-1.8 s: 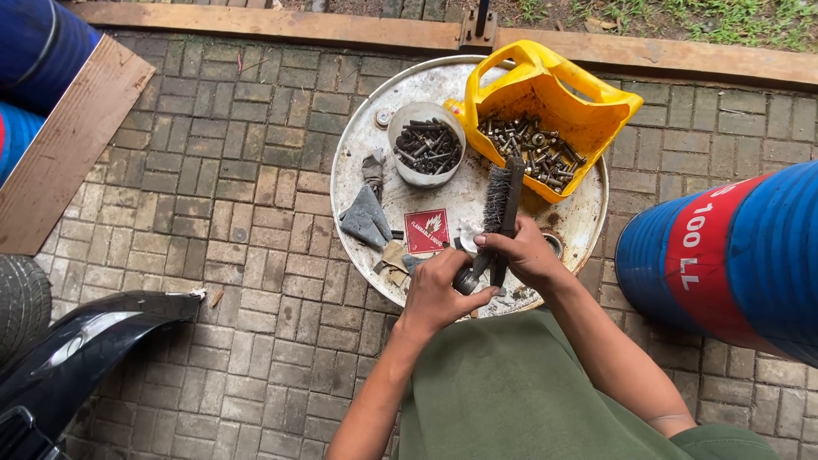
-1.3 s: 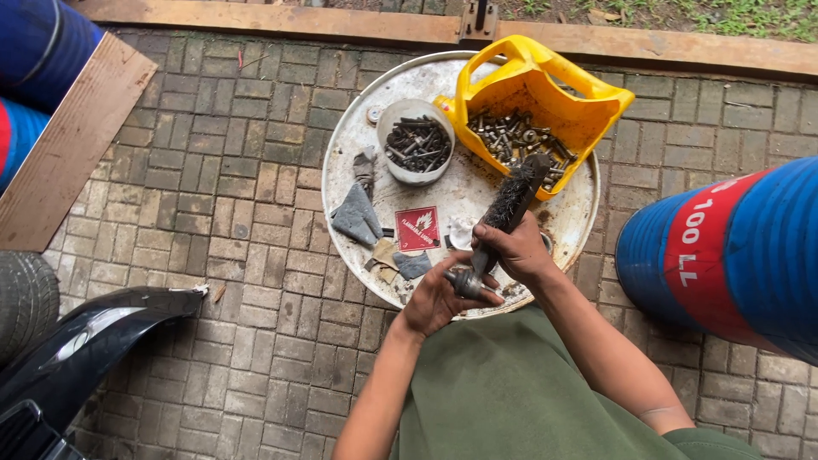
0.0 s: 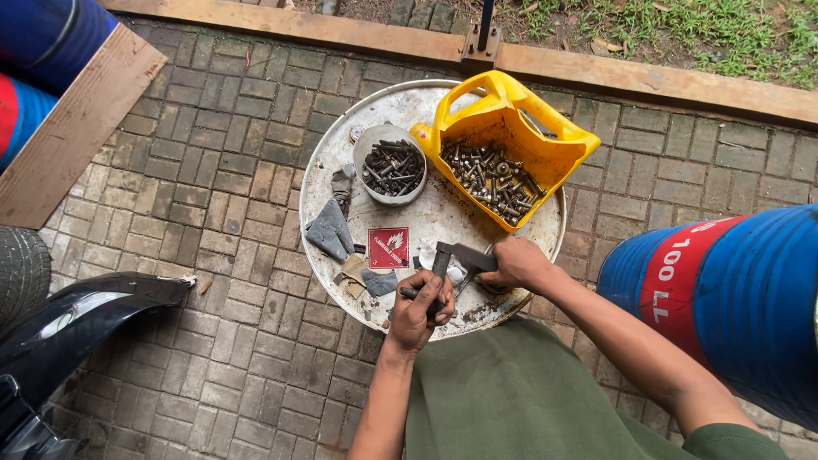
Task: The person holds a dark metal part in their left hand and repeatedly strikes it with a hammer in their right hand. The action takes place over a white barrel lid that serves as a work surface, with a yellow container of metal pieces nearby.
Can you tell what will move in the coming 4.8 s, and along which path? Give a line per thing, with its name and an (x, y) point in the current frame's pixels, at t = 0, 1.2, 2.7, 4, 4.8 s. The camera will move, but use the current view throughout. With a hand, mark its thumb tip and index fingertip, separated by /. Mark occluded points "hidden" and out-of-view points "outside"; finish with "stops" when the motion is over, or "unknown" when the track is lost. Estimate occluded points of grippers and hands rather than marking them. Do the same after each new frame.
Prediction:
dark metal tie rod end: (436, 275) (425, 268) (423, 266) (450, 268) (467, 279)
dark-handled wire brush: (478, 259) (488, 262) (478, 235) (472, 238) (516, 249)
left hand: (439, 275)/(440, 300) (452, 279)/(450, 276) (441, 290)/(428, 247) (465, 276)/(457, 262) (474, 309)/(480, 292)
right hand: (481, 280)/(504, 269) (487, 295)/(509, 302) (455, 273)/(472, 261) (468, 231)/(497, 237) (532, 272)/(524, 233)

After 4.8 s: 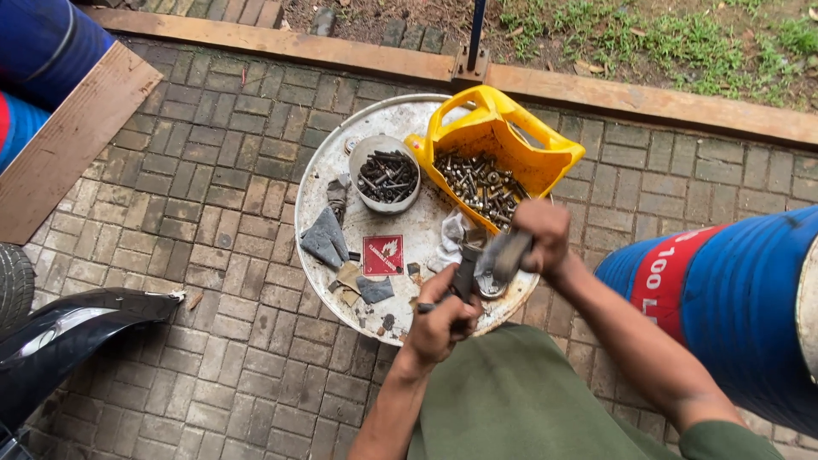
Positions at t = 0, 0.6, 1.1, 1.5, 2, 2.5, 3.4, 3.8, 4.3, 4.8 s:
dark metal tie rod end: (463, 279) (445, 272) (432, 260) (419, 255) (427, 267) (440, 273) (427, 267) (450, 283) (415, 273) (388, 261)
dark-handled wire brush: (509, 253) (495, 215) (469, 222) (469, 219) (488, 194) (492, 200) (492, 221) (475, 270) (464, 233) (415, 249)
left hand: (470, 307)/(475, 291) (460, 297)/(460, 282) (450, 280)/(448, 269) (436, 277)/(435, 263) (434, 301)/(438, 286) (450, 304)/(456, 286) (459, 282)/(443, 271) (496, 298)/(473, 273) (447, 296)/(435, 283) (418, 280)/(418, 252)
right hand: (524, 274)/(516, 238) (510, 231)/(523, 211) (474, 230)/(488, 218) (480, 226)/(486, 215) (501, 201)/(509, 194) (502, 219)/(521, 178) (513, 231)/(509, 226) (491, 279)/(489, 266) (477, 239)/(485, 247) (425, 250)/(436, 255)

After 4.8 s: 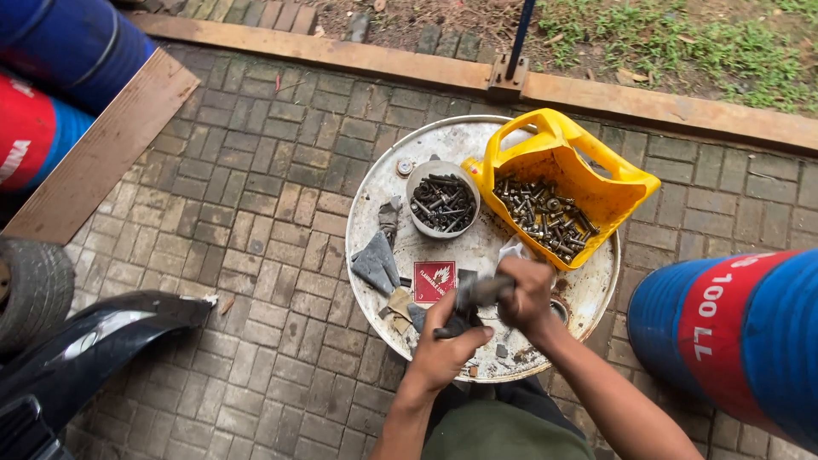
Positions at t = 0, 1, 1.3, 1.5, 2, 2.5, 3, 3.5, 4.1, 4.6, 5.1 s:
dark metal tie rod end: (460, 304) (455, 289) (465, 277) (469, 284) (466, 288) (467, 297) (443, 306) (455, 304) (488, 301) (477, 297) (470, 300)
dark-handled wire brush: (486, 290) (520, 251) (520, 254) (532, 234) (509, 270) (511, 279) (507, 279) (510, 273) (537, 260) (527, 265) (525, 277)
left hand: (495, 329)/(491, 296) (465, 319)/(466, 303) (471, 311)/(474, 295) (470, 324)/(474, 308) (465, 322)/(468, 310) (461, 331)/(464, 321) (423, 349)/(435, 337) (449, 348)/(455, 332) (490, 323)/(486, 318) (493, 344)/(483, 306) (488, 319)/(485, 313)
right hand: (502, 297)/(504, 294) (552, 256)/(535, 270) (554, 263)/(532, 271) (560, 241)/(548, 255) (530, 284)/(520, 281) (541, 294)/(510, 282) (532, 287)/(513, 288) (537, 281)/(517, 283) (552, 266)/(567, 273) (478, 285)/(505, 288) (474, 299)/(503, 303)

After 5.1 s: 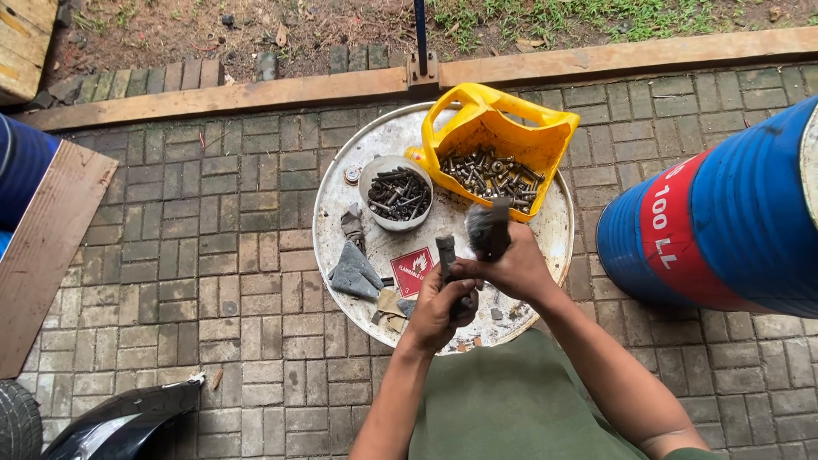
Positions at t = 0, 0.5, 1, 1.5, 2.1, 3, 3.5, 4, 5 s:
dark metal tie rod end: (450, 270) (445, 270) (450, 272) (434, 265) (434, 269) (431, 274) (450, 272) (438, 272) (427, 296)
dark-handled wire brush: (491, 230) (492, 232) (467, 255) (482, 207) (475, 214) (465, 229) (472, 248) (488, 230) (454, 273)
left hand: (471, 281)/(467, 276) (474, 287)/(472, 290) (476, 286)/(475, 296) (458, 287)/(455, 289) (456, 290)/(455, 292) (456, 292)/(454, 297) (475, 285)/(475, 301) (458, 290)/(459, 295) (430, 323)/(457, 269)
right hand: (453, 265)/(479, 261) (505, 227)/(510, 234) (492, 249)/(482, 245) (504, 202)/(506, 209) (493, 207)/(502, 218) (481, 221)/(492, 230) (500, 244)/(478, 243) (520, 227)/(502, 236) (441, 284)/(467, 281)

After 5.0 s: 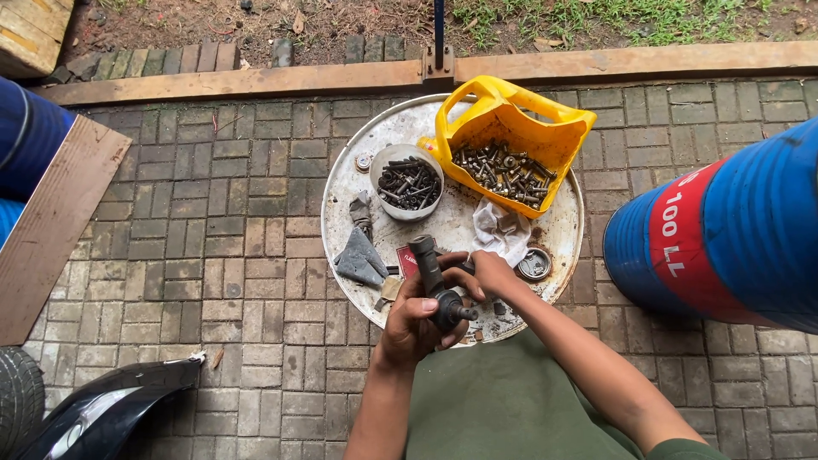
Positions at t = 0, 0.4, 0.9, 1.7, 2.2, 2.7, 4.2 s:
dark metal tie rod end: (435, 281) (425, 287) (435, 262) (440, 261) (451, 256) (431, 245) (457, 262)
dark-handled wire brush: (460, 264) (449, 244) (490, 208) (502, 218) (480, 239) (518, 212) (518, 198)
left hand: (436, 308)/(466, 256) (424, 309)/(463, 260) (467, 277)/(456, 255) (460, 275)/(464, 274) (470, 272)/(475, 267) (446, 263)/(447, 261) (473, 281)/(477, 278)
right hand: (446, 275)/(472, 274) (452, 271)/(465, 270) (501, 220)/(498, 241) (515, 229)/(520, 230) (490, 260)/(495, 240) (539, 223)/(519, 242) (530, 218)/(546, 201)

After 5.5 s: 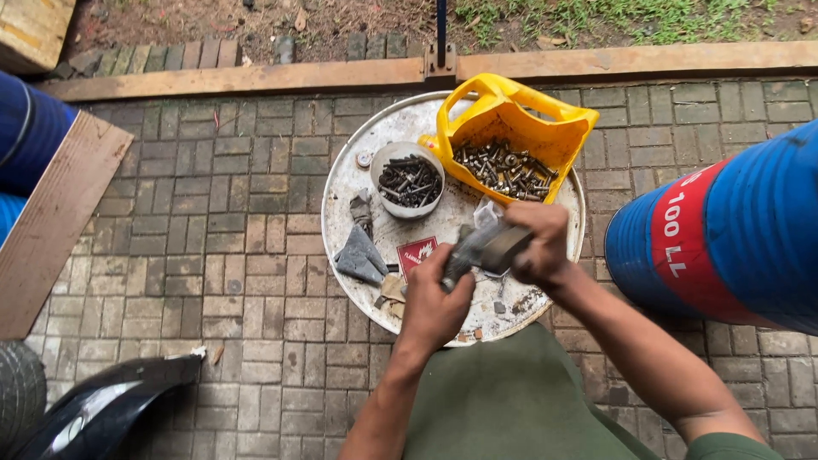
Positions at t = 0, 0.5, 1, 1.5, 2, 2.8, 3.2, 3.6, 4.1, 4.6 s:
dark metal tie rod end: (455, 259) (445, 260) (434, 250) (452, 255) (431, 261) (479, 281) (475, 273) (464, 255) (473, 238) (462, 248)
dark-handled wire brush: (496, 245) (504, 216) (481, 229) (485, 232) (475, 229) (532, 214) (526, 211) (506, 233) (488, 268) (506, 216)
left hand: (468, 284)/(473, 276) (461, 282)/(463, 279) (454, 267)/(455, 265) (469, 267)/(470, 267) (452, 279)/(447, 283) (488, 312)/(492, 300) (497, 293)/(483, 293) (466, 277)/(462, 278) (483, 266)/(471, 267) (462, 271)/(458, 270)
right hand: (513, 273)/(513, 245) (510, 225)/(528, 229) (488, 237)/(505, 243) (503, 248)/(489, 251) (481, 238)/(493, 247) (491, 274)/(484, 254) (490, 252)/(493, 250) (514, 247)/(521, 249) (506, 290)/(502, 261) (539, 220)/(520, 238)

